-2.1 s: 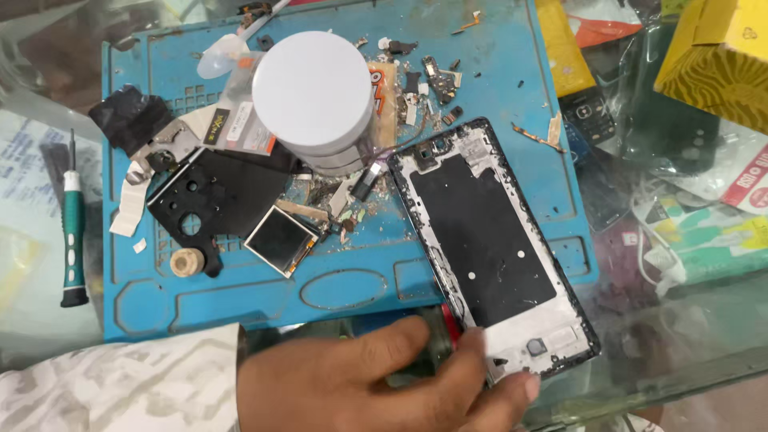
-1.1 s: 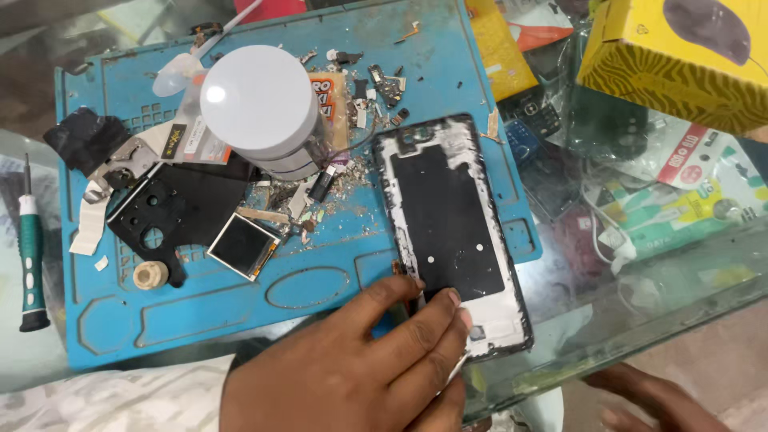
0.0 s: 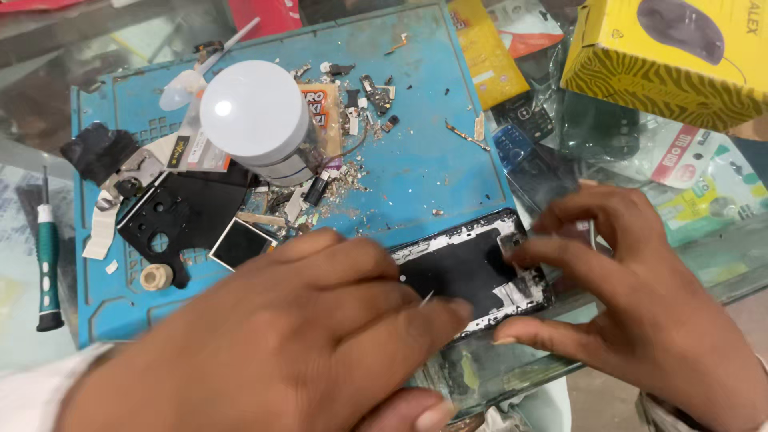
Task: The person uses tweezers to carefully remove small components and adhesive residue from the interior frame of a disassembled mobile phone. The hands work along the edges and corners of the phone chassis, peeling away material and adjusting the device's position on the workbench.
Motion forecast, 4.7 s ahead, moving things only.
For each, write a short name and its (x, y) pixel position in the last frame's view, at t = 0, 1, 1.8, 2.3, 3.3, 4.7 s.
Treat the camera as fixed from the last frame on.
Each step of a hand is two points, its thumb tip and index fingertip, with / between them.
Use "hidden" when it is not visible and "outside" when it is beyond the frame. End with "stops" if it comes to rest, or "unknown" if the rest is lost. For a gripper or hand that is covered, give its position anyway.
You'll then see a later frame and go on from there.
disassembled phone chassis: (442, 278) (486, 290) (488, 292) (490, 292) (485, 297) (472, 306)
metal tweezers: (426, 299) (433, 295) (428, 305) (427, 312) (426, 299) (405, 292)
left hand: (427, 419)/(444, 316) (471, 272)/(460, 243) (468, 281)/(459, 257) (471, 289)/(472, 264) (480, 276)/(470, 250) (473, 270)/(457, 247)
right hand: (513, 339)/(519, 255) (494, 350)/(522, 209) (495, 350)/(517, 211) stops

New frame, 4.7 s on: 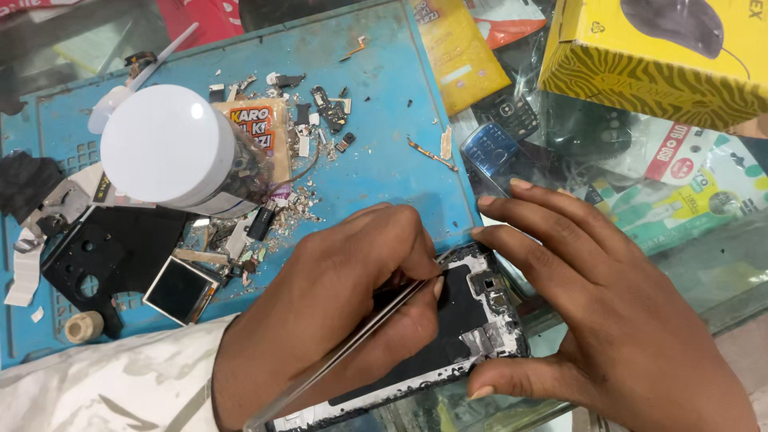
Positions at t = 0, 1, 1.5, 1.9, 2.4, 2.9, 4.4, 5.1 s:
disassembled phone chassis: (442, 340) (446, 338) (444, 337) (459, 323) (470, 320) (451, 327) (452, 327) (450, 334)
metal tweezers: (354, 341) (365, 344) (360, 344) (358, 409) (370, 396) (382, 385) (394, 337) (395, 345)
left hand: (431, 311)/(413, 284) (429, 311)/(415, 284) (431, 316)/(416, 289) (431, 331)/(434, 296) (433, 326)/(428, 300) (425, 309)/(424, 271) (440, 304)/(440, 267) (444, 313)/(437, 281)
right hand: (469, 390)/(490, 234) (471, 393)/(488, 232) (471, 393)/(489, 235) (468, 389)/(484, 231) (468, 382)/(485, 228) (468, 386)/(483, 230) (484, 389)/(487, 230) (487, 384)/(488, 230)

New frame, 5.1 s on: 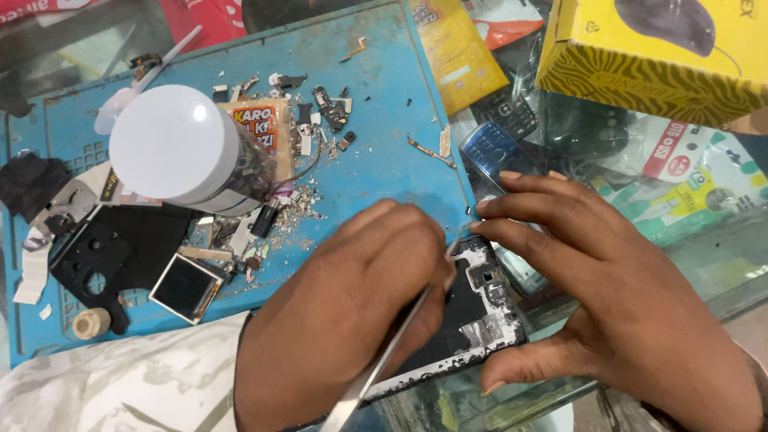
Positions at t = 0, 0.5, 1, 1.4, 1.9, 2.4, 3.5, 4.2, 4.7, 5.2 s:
disassembled phone chassis: (446, 334) (443, 335) (442, 332) (427, 341) (419, 341) (456, 331) (429, 330) (431, 336) (441, 338) (394, 325)
metal tweezers: (391, 346) (391, 347) (390, 347) (363, 327) (357, 300) (397, 355) (399, 331) (381, 329) (358, 326) outside
left hand: (439, 313)/(431, 281) (443, 312)/(440, 284) (445, 308)/(449, 277) (449, 291)/(432, 258) (445, 279)/(426, 257) (449, 307)/(440, 285) (433, 271)/(439, 235) (451, 269)/(439, 243) (452, 274)/(418, 240) outside
right hand: (485, 383)/(483, 229) (488, 386)/(482, 227) (488, 390)/(480, 225) (485, 389)/(480, 228) (484, 388)/(479, 230) (486, 386)/(480, 227) (485, 388)/(482, 225) (481, 381)/(471, 207) (483, 382)/(473, 207) (487, 370)/(478, 217)

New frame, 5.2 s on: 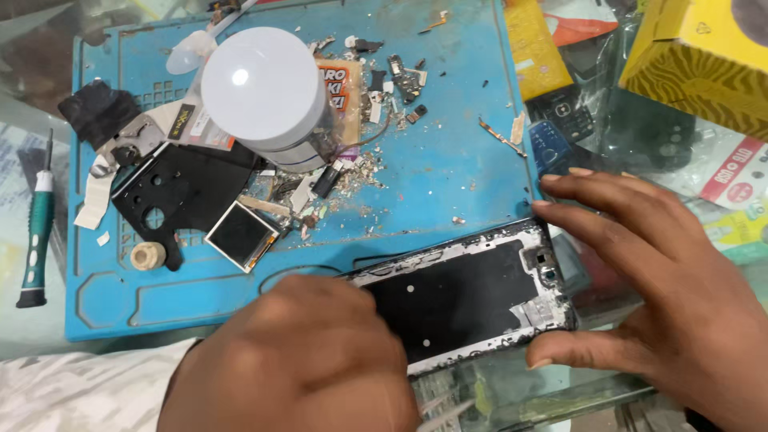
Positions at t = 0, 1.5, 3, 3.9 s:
disassembled phone chassis: (442, 302) (463, 322) (458, 323) (453, 325)
metal tweezers: (442, 418) (362, 349) (371, 345) (359, 339)
left hand: outside/(385, 412) (419, 325)/(396, 302) (420, 339)/(399, 308) (407, 311)/(395, 291)
right hand: (533, 358)/(546, 202) (541, 394)/(522, 269) (548, 396)/(520, 272) (540, 398)/(519, 271)

